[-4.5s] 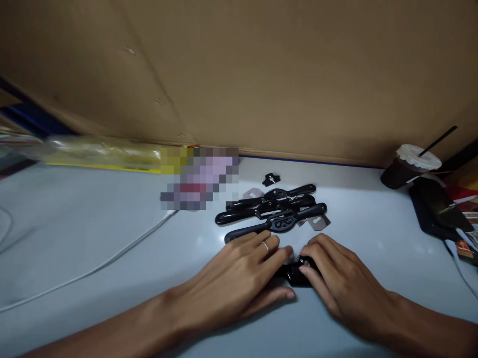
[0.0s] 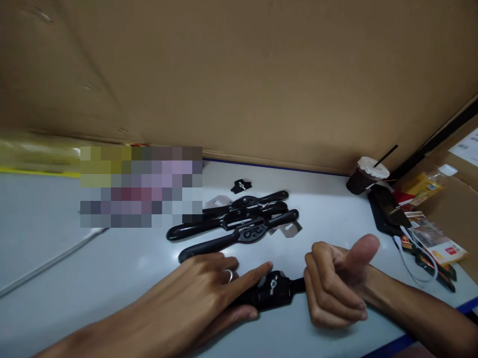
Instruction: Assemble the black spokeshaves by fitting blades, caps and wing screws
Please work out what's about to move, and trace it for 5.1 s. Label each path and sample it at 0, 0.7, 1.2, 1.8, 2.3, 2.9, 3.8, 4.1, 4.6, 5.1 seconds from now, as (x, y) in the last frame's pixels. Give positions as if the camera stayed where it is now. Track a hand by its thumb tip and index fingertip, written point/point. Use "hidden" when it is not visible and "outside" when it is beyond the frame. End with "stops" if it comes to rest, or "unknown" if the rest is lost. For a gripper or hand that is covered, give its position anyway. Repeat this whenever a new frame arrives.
black spokeshave body: (272, 292) (262, 294) (265, 296) stops
silver wing screw: (273, 285) (267, 284) (262, 283) (273, 285) (273, 283) stops
left hand: (255, 301)/(270, 267) (258, 301)/(270, 269) (258, 306)/(270, 265) stops
right hand: (360, 217)/(364, 307) (272, 293)/(276, 299) (281, 289)/(269, 292) (288, 304)/(270, 309) (287, 309)/(270, 310) (288, 310)/(272, 312) (272, 287)/(266, 272) (276, 283)/(275, 284) (272, 289)/(267, 297) (274, 281)/(272, 285)

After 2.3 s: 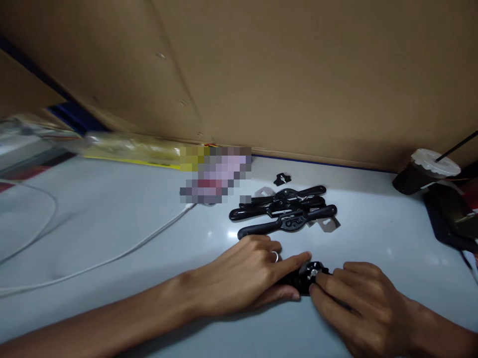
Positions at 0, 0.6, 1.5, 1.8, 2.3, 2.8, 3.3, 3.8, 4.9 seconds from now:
right hand: (329, 300)/(311, 297) (330, 301)/(313, 299) (313, 276)/(306, 260) (316, 273)/(315, 274) (313, 277)/(308, 284) (315, 270)/(312, 274) (315, 275)/(312, 284) (313, 282)/(311, 291) (314, 275)/(308, 282)

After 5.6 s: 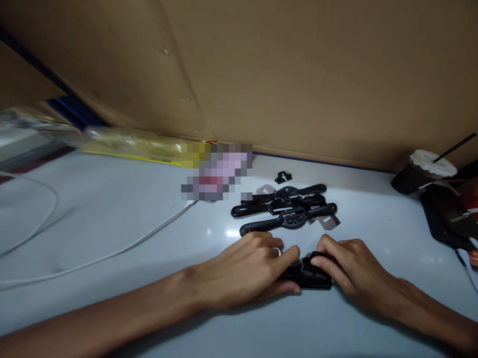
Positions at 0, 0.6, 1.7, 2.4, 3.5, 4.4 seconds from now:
black spokeshave cap: (317, 262) (350, 194) (338, 202) (334, 205) stops
silver wing screw: hidden hidden hidden (356, 220) (353, 212) (356, 190)
left hand: (297, 284)/(286, 266) (294, 283)/(283, 269) (295, 282)/(284, 268) (297, 281)/(285, 268) (297, 270)/(285, 269) (298, 268)/(294, 262)
right hand: (313, 256)/(322, 265) (353, 189)/(364, 207) (345, 193)/(354, 215) (354, 190)/(350, 197) (358, 213)/(360, 218) (325, 213)/(320, 195)

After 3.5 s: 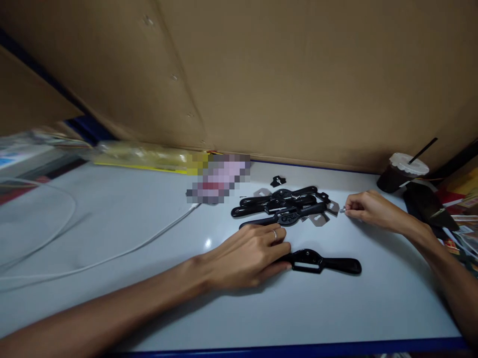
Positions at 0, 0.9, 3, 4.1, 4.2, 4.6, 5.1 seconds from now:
silver wing screw: (342, 210) (344, 189) stops
silver wing screw: (279, 181) (279, 181) hidden hidden hidden (326, 217) (337, 205)
left hand: (289, 261)/(280, 261) (291, 259)/(288, 255) unknown
right hand: (346, 210)/(348, 215) (316, 211)/(312, 196) (314, 203)/(314, 206) (312, 238)/(320, 247) (314, 239)/(323, 250) (326, 208)/(330, 231) (334, 202)/(345, 215)

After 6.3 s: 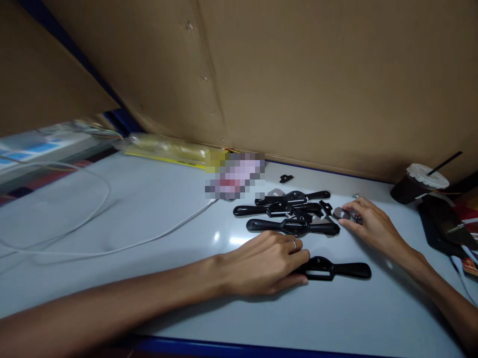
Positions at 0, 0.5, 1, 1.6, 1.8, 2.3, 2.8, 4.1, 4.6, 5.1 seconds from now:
black spokeshave cap: (326, 207) (326, 207) (326, 207) (326, 207) (326, 207) (325, 207) (328, 207) (343, 218) (347, 216) (326, 249)
slotted steel blade: (341, 214) (346, 213) (323, 259) stops
slotted steel blade: hidden hidden hidden hidden hidden hidden (341, 223) (348, 242) stops
left hand: (304, 278)/(293, 269) (298, 271)/(300, 266) (305, 265)/(297, 263) (303, 267)/(296, 262) stops
right hand: (341, 220)/(342, 214) (347, 212)/(345, 206) (321, 250)/(323, 258) (321, 253)/(321, 261) (336, 224)/(335, 234) (325, 233)/(326, 216) (339, 228)/(344, 225) (349, 215)/(348, 213) (347, 218)/(347, 215) (331, 237)/(334, 251)

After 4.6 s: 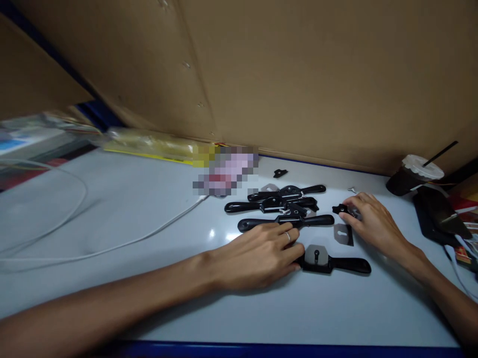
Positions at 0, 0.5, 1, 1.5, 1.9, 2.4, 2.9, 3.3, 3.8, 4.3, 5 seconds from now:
black spokeshave cap: (343, 210) (320, 243) (316, 257) stops
silver wing screw: hidden hidden hidden (351, 220) (334, 227) (315, 248) stops
right hand: (343, 212)/(343, 208) (326, 231)/(329, 245) (343, 209)/(345, 223) (356, 217)/(354, 219) (334, 225)/(336, 233) (316, 246)/(314, 252) (317, 242)/(319, 251) (320, 242)/(322, 259) (318, 245)/(309, 252) (319, 245)/(319, 252) (318, 245)/(321, 260)

